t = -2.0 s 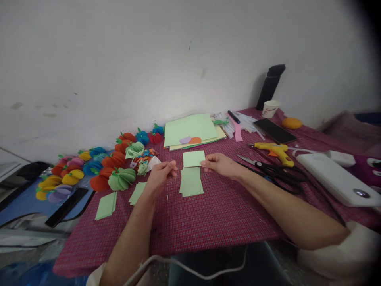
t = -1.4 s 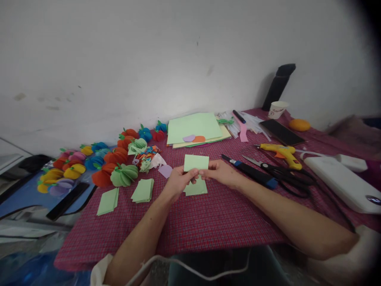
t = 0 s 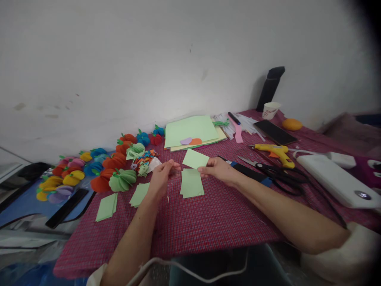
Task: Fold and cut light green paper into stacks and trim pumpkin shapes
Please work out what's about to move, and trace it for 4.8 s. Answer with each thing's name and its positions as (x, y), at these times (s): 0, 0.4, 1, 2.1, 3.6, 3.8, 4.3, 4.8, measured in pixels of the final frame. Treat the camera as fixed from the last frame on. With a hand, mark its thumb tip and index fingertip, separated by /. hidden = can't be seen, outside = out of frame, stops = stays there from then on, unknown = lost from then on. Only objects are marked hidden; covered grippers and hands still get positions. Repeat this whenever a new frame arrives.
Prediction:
light green folded paper: (195, 160) (186, 162) (139, 184) (142, 193) stops
light green folded paper: (192, 183) (192, 183) (192, 183) (192, 182) (190, 162) (194, 169) (194, 170) (195, 173)
left hand: (176, 162)/(181, 166) (184, 166)/(184, 168) (137, 186)/(137, 181) (181, 168)/(182, 166) (184, 166)/(185, 166) (190, 170)/(193, 169) (190, 170)/(192, 167) (186, 170)/(190, 166)
right hand: (199, 170)/(200, 174) (195, 174)/(198, 179) (196, 175)/(199, 180) (199, 191)/(199, 191) (200, 163)/(199, 163) (199, 168)/(199, 171) (200, 167)/(199, 172) (202, 165)/(195, 164)

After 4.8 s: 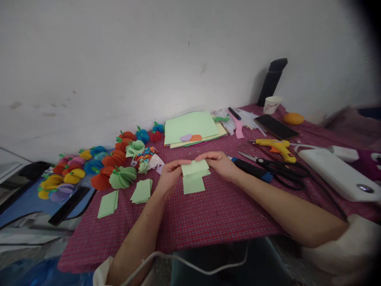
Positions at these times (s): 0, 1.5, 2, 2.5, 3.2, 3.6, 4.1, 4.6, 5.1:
light green folded paper: (195, 169) (195, 172) (196, 177) (196, 177) (198, 177) (199, 173) (196, 180) (195, 182) (194, 184)
left hand: (186, 166)/(190, 162) (181, 166)/(185, 164) (192, 169)/(193, 175) (194, 169)/(193, 176) (194, 169)/(195, 175) (189, 168)/(189, 177) (194, 172)/(195, 178) (194, 173)/(193, 181) (195, 176)/(193, 183)
right hand: (202, 161)/(195, 160) (202, 163)/(200, 168) (198, 168)/(198, 168) (198, 167)/(201, 174) (199, 165)/(201, 172) (202, 160)/(206, 168) (197, 167)/(201, 175) (198, 170)/(201, 175) (197, 173)/(197, 176)

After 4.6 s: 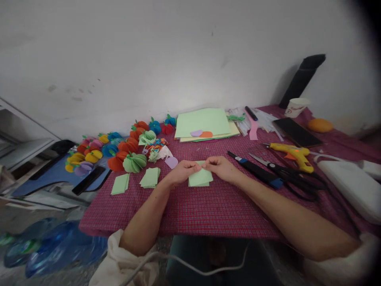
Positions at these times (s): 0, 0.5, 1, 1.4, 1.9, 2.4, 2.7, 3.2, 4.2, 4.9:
light green folded paper: (201, 176) (199, 178) (204, 170) (201, 156) (199, 162) (197, 165) (198, 160) (196, 153) (197, 156) (199, 150)
left hand: (200, 167)/(199, 174) (201, 170)/(198, 177) (197, 165)/(196, 171) (198, 161)/(198, 160) (197, 160)/(195, 159) (192, 154)/(195, 155) (202, 166)/(201, 165) (200, 162)/(201, 166) (200, 164)/(200, 168) (197, 160)/(197, 163)
right hand: (204, 165)/(207, 170) (203, 168)/(203, 171) (208, 159)/(209, 163) (213, 150)/(210, 153) (204, 161)/(205, 166) (204, 161)/(208, 169) (208, 156)/(209, 163) (207, 156)/(206, 159) (206, 161)/(209, 167) (210, 154)/(209, 158)

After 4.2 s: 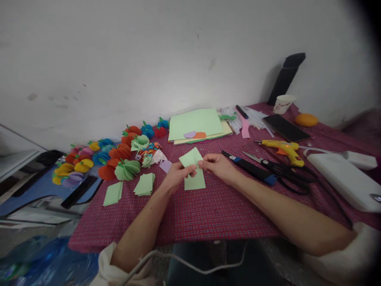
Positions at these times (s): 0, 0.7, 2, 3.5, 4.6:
light green folded paper: (191, 159) (193, 152) (195, 157) (199, 165) (200, 149)
left hand: (195, 167)/(195, 171) (191, 163)/(191, 166) (195, 166)/(196, 169) (198, 169)/(198, 174) (184, 159)/(185, 165)
right hand: (200, 163)/(204, 169) (204, 156)/(203, 160) (200, 162)/(200, 166) (204, 157)/(203, 160) (205, 155)/(209, 160)

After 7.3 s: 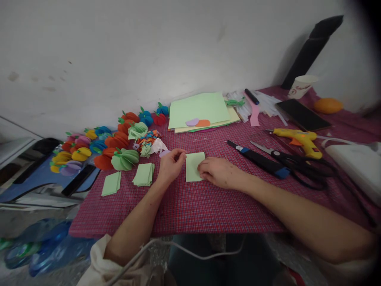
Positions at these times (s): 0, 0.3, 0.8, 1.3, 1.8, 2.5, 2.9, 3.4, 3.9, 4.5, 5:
light green folded paper: (195, 167) (196, 167) (197, 158) (184, 161) (200, 159) (199, 158) (198, 158) (199, 159) (195, 159) (197, 151) (189, 149)
left hand: (184, 154)/(187, 153) (183, 154)/(186, 150) (182, 150)/(184, 153) (181, 149)/(190, 154) (198, 165)/(203, 151) (194, 168)/(202, 148) (198, 165)/(203, 150) (197, 164)/(201, 162) (177, 149)/(175, 147) (202, 173)/(198, 155) (184, 153)/(187, 152)
right hand: (203, 175)/(203, 177) (205, 171)/(204, 171) (206, 165)/(205, 167) (201, 167)/(198, 168) (197, 166)/(199, 167) (202, 157)/(199, 168) (202, 158)/(201, 168) (201, 166)/(204, 172) (210, 150)/(210, 159) (207, 149)/(203, 156) (204, 152)/(200, 159)

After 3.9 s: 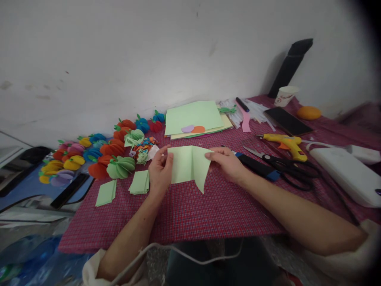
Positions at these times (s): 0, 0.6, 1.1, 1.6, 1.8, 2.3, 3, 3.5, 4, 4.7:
light green folded paper: (190, 164) (192, 158) (185, 155) (189, 158) (187, 167) (194, 173) stops
blue and black utility knife: (256, 165) (256, 165) (256, 165) (256, 165) (256, 165) (256, 165) (256, 165) (241, 165) (226, 212) (229, 213)
left hand: (173, 156)/(172, 153) (199, 178)/(194, 160) (181, 159)/(183, 158) (183, 160)/(185, 162) (183, 160)/(184, 162) (179, 166)/(184, 168) (194, 183)/(200, 177) (195, 183)/(202, 176) (194, 183)/(202, 174) (193, 184)/(202, 170)
right hand: (206, 155)/(205, 164) (202, 155)/(199, 162) (200, 158)/(196, 164) (197, 162)/(200, 170) (196, 167)/(200, 175) (201, 174)/(204, 180) (220, 166)/(223, 166) (250, 176)/(243, 161) (241, 224)/(223, 202) (244, 225)/(227, 202)

